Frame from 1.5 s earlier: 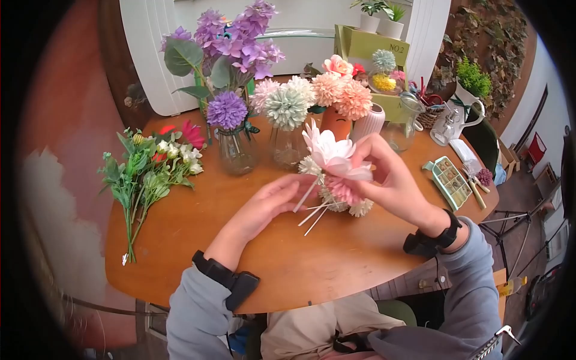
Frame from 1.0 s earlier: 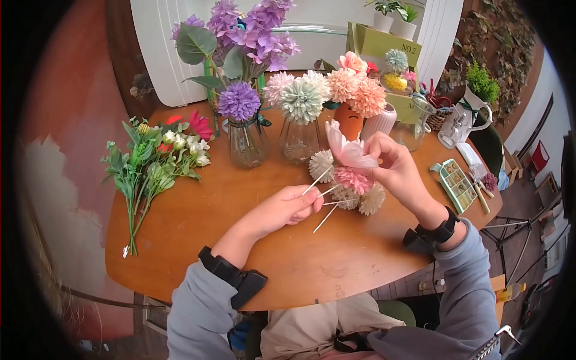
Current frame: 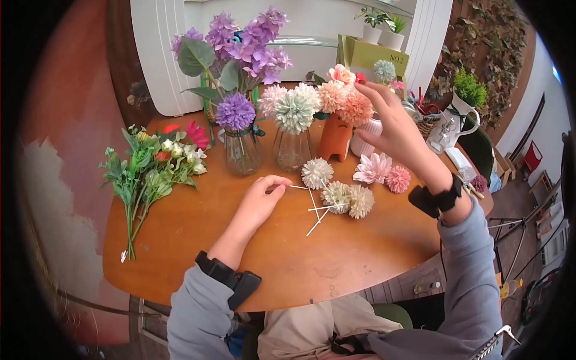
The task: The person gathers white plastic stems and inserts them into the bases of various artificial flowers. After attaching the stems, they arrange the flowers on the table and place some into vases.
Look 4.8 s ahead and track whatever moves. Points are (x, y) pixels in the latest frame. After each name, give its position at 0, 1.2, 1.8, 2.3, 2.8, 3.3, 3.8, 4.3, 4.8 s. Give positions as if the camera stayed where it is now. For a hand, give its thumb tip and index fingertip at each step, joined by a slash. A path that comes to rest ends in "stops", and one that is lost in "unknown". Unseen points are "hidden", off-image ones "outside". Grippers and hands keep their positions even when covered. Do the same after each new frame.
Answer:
light peach pompom flower: (333, 95) (456, 50) (381, 148) (359, 158) stops
green stem with broad leaves: (315, 79) (406, 45) (343, 160) (323, 139) (157, 119) (179, 142) (181, 147) stops
peach-pink rose head: hidden (349, 99) (349, 99) (349, 99) (349, 99) (347, 93) (359, 128) (281, 167) (329, 144)
coral pink rose head: hidden (333, 96) (333, 96) (333, 96) (333, 96) (338, 92) (356, 137) (293, 181) (303, 179)
left hand: (283, 186)/(289, 183) (285, 179)/(292, 182) (310, 197)/(319, 194) (284, 175)/(296, 177) (164, 158)/(158, 148) (173, 157)/(159, 141) (266, 166)/(280, 156) (292, 191)/(298, 211) (285, 196)/(286, 211)
right hand: (363, 129)/(361, 88) (442, 53)/(441, 40) (371, 161)/(367, 145) (392, 151)/(406, 112) (340, 111)/(341, 76) (349, 81)/(361, 82) (360, 127)/(377, 130) (290, 175)/(300, 169) (328, 140)/(341, 138)

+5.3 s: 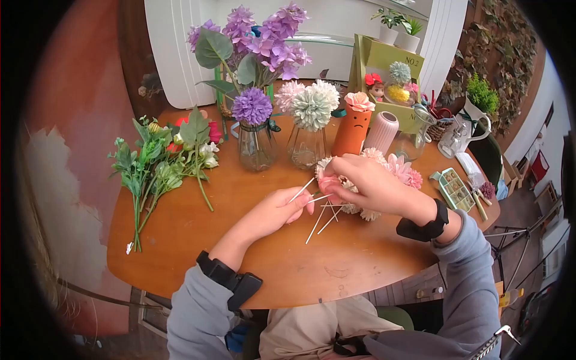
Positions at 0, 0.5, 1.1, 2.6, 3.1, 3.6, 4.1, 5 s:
greenish cream pompom flower: (349, 205) (349, 205) (349, 205) (349, 205) (349, 205) (349, 205) (335, 199) (328, 203)
beige pompom flower: (370, 213) (370, 213) (370, 213) (370, 213) (370, 213) (370, 213) (355, 210) (350, 194)
coral pink rose head: (330, 187) (327, 189) (335, 171) (366, 177) stops
peach rose head: (359, 102) (359, 102) (359, 102) (381, 92) (337, 162) (386, 175) stops
bunch of white plastic stems: (325, 216) (325, 216) (325, 216) (325, 216) (325, 216) (325, 216) (310, 211) (302, 205)
left hand: (308, 196)/(310, 213) (311, 198)/(310, 214) (305, 190)/(301, 207) (293, 178)/(298, 169) (304, 189)/(313, 207) (289, 188)/(291, 180) (317, 212)/(326, 206) (302, 202)/(303, 195)
right hand: (332, 191)/(333, 176) (331, 192)/(338, 182) (344, 171)/(341, 166) (383, 96)/(392, 88) (343, 162)/(352, 156) (384, 156)/(389, 146) (369, 213)/(365, 197) (335, 178)/(333, 166)

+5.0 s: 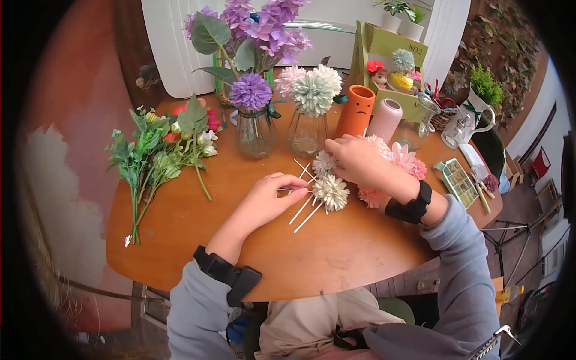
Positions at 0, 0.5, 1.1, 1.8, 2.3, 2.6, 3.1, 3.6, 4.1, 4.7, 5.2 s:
white pompom flower: (325, 163) (338, 141) stops
greenish cream pompom flower: (330, 192) (330, 192) (332, 166) (367, 140) stops
bunch of white plastic stems: (303, 193) (304, 193) (310, 191) (304, 194) (304, 194) (308, 194) (321, 194) (325, 203) (321, 192) (317, 192) (315, 196)
left hand: (303, 191)/(304, 183) (305, 193)/(299, 199) (313, 188)/(313, 213) (272, 153)/(292, 165) (284, 161)/(293, 164) (299, 192)/(295, 168) (313, 227)/(318, 177) (322, 214)/(329, 198) (314, 201)/(324, 165) (317, 193)/(315, 182) (309, 199)/(311, 190)
right hand: (337, 166)/(335, 154) (348, 148)/(345, 134) (352, 173)/(346, 159) (343, 227)/(322, 234) (346, 186)/(333, 187) (355, 175)/(344, 172) (350, 176)/(337, 167) (344, 177)/(332, 163) (344, 187)/(330, 165) (341, 200)/(328, 162) (346, 204)/(342, 194)

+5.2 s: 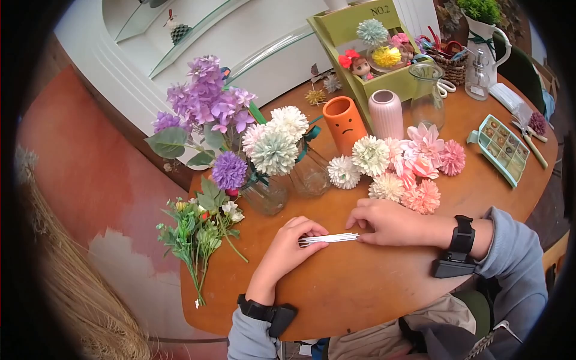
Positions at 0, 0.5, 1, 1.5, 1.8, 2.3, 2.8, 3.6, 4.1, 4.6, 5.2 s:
bunch of white plastic stems: (329, 238) (327, 239) (329, 238) (334, 237) (334, 237) (334, 238) (334, 239) (340, 237) (353, 232) (351, 230) (350, 219)
left hand: (324, 244)/(323, 234) (306, 247)/(306, 235) (316, 248)/(313, 229) (313, 252)/(308, 236) (310, 256)/(307, 234) (302, 253)/(298, 250) (303, 259)/(296, 237) (328, 242)/(327, 238) (337, 233)/(334, 237) (336, 234)/(334, 231) (340, 223)/(337, 221)
right hand: (362, 239)/(356, 229) (360, 236)/(358, 229) (363, 235)/(356, 226) (365, 232)/(354, 226) (364, 232)/(354, 226) (364, 234)/(357, 228) (363, 234)/(355, 228) (359, 233)/(359, 229) (361, 232)/(363, 227) (361, 232)/(359, 228) (357, 221)/(356, 227)

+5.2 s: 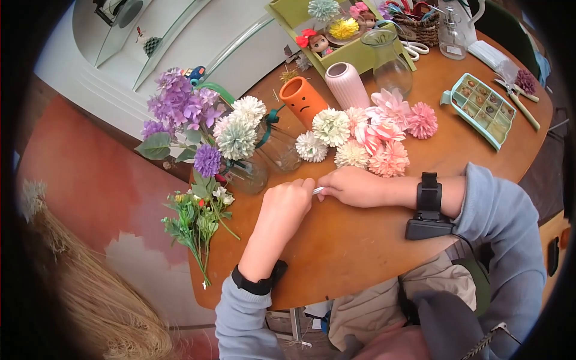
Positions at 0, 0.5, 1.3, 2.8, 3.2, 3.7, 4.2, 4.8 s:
bunch of white plastic stems: (318, 191) (303, 192) (297, 192) (308, 203) (313, 210) (318, 216) (314, 212) (320, 209)
left hand: (307, 195)/(304, 194) (302, 202)/(314, 209) (290, 192)/(308, 205) (305, 208)/(318, 213) (310, 212)/(319, 214) (315, 219)/(323, 220) (313, 215)/(325, 221) (318, 213)/(325, 221)
right hand: (323, 192)/(326, 198) (322, 191)/(323, 200) (325, 194)/(329, 202) (318, 199)/(326, 208) (321, 202)/(327, 210) (323, 214)/(330, 217) stops

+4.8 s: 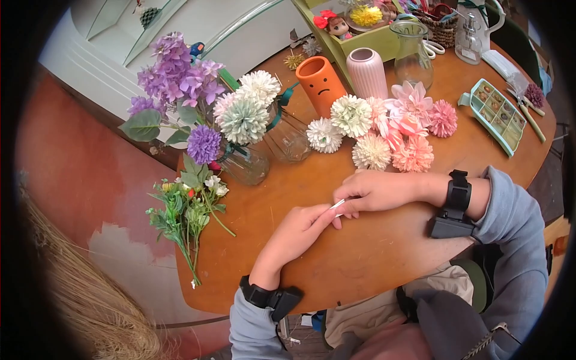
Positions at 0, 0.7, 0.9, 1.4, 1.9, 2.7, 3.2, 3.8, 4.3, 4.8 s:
bunch of white plastic stems: (337, 206) (329, 202) (331, 202) (331, 203) (318, 188) (312, 190) (229, 195) (251, 199) (303, 196) (315, 190)
left hand: (335, 211)/(340, 219) (319, 210)/(328, 217) (322, 210)/(333, 217) (324, 207)/(330, 206) (297, 193)/(299, 190) (288, 189)/(291, 190) (212, 203)/(217, 202) (234, 200)/(239, 202) (280, 194)/(287, 198) (294, 186)/(300, 191)
right hand: (339, 211)/(347, 215) (337, 197)/(352, 204) (336, 196)/(352, 204) (333, 195)/(343, 202) (335, 176)/(347, 190) (333, 185)/(348, 201) (335, 180)/(343, 199) (337, 175)/(336, 193) (365, 202)/(320, 179) (359, 178)/(335, 185)

